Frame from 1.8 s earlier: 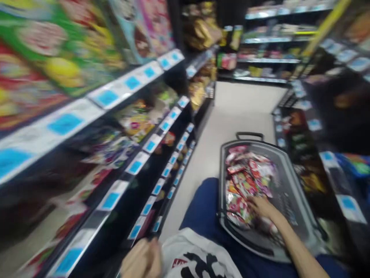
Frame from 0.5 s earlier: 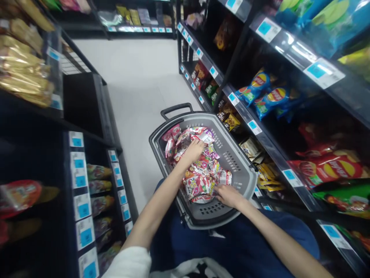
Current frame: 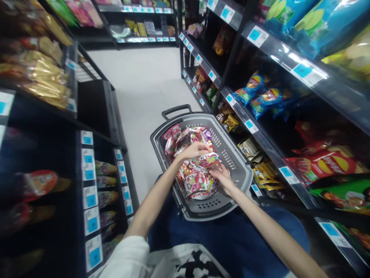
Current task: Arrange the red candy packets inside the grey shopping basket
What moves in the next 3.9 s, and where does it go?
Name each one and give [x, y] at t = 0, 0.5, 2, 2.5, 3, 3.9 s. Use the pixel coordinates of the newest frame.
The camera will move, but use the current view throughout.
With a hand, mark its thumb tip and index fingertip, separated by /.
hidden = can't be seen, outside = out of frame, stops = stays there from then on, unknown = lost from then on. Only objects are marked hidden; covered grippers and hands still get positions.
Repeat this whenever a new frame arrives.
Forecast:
red and white strawberry candy packet: [209, 160] [206, 160] [201, 161] [198, 155] [200, 155] [204, 151]
left hand: [211, 152]/[211, 152] [208, 147]/[206, 144] [202, 147]/[204, 145] [197, 145]/[201, 138] [197, 142]/[198, 142] [196, 139]/[199, 135]
right hand: [210, 171]/[214, 162] [204, 172]/[207, 172] [198, 172]/[201, 173] [200, 170]/[200, 174] [201, 170]/[200, 173] [208, 161]/[212, 160]

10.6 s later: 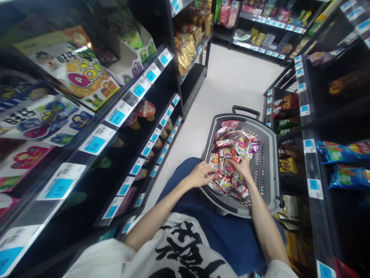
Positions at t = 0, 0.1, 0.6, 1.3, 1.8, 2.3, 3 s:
red and white strawberry candy packet: [227, 160] [226, 160] [240, 147] [236, 145] [235, 149] [243, 154] [244, 162]
left hand: [216, 175]/[217, 176] [216, 173]/[217, 174] [231, 143]/[230, 138] [230, 137]/[232, 132] [237, 141]/[239, 135] [232, 143]/[235, 143] [244, 149]/[242, 144]
right hand: [228, 161]/[234, 161] [230, 157]/[234, 158] [245, 150]/[244, 149] [245, 147]/[245, 158] [242, 148]/[241, 147] [252, 153]/[247, 153] [256, 157]/[253, 156]

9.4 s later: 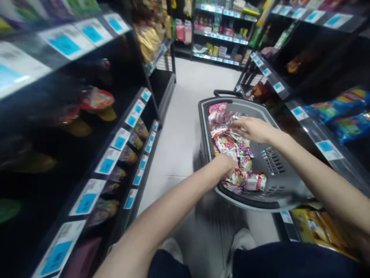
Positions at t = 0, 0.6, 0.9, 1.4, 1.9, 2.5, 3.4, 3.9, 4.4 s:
red and white candy packet with yellow lettering: hidden [241, 171] [244, 160] [235, 140] [236, 140] [237, 140] [239, 130] [239, 135] [238, 134]
left hand: [229, 176]/[232, 171] [236, 176]/[231, 172] [238, 165]/[239, 150] [233, 155]/[228, 126] [228, 153]/[231, 130] [227, 155]/[232, 131] [231, 132]/[232, 131] [229, 133]/[229, 134] [228, 135]/[228, 134]
right hand: [236, 132]/[230, 131] [248, 166]/[244, 161] [240, 158]/[241, 157] [238, 127]/[235, 128] [240, 129]/[240, 129] [241, 130]/[239, 130] [248, 127]/[242, 131] [248, 125]/[247, 131] [247, 124]/[248, 132]

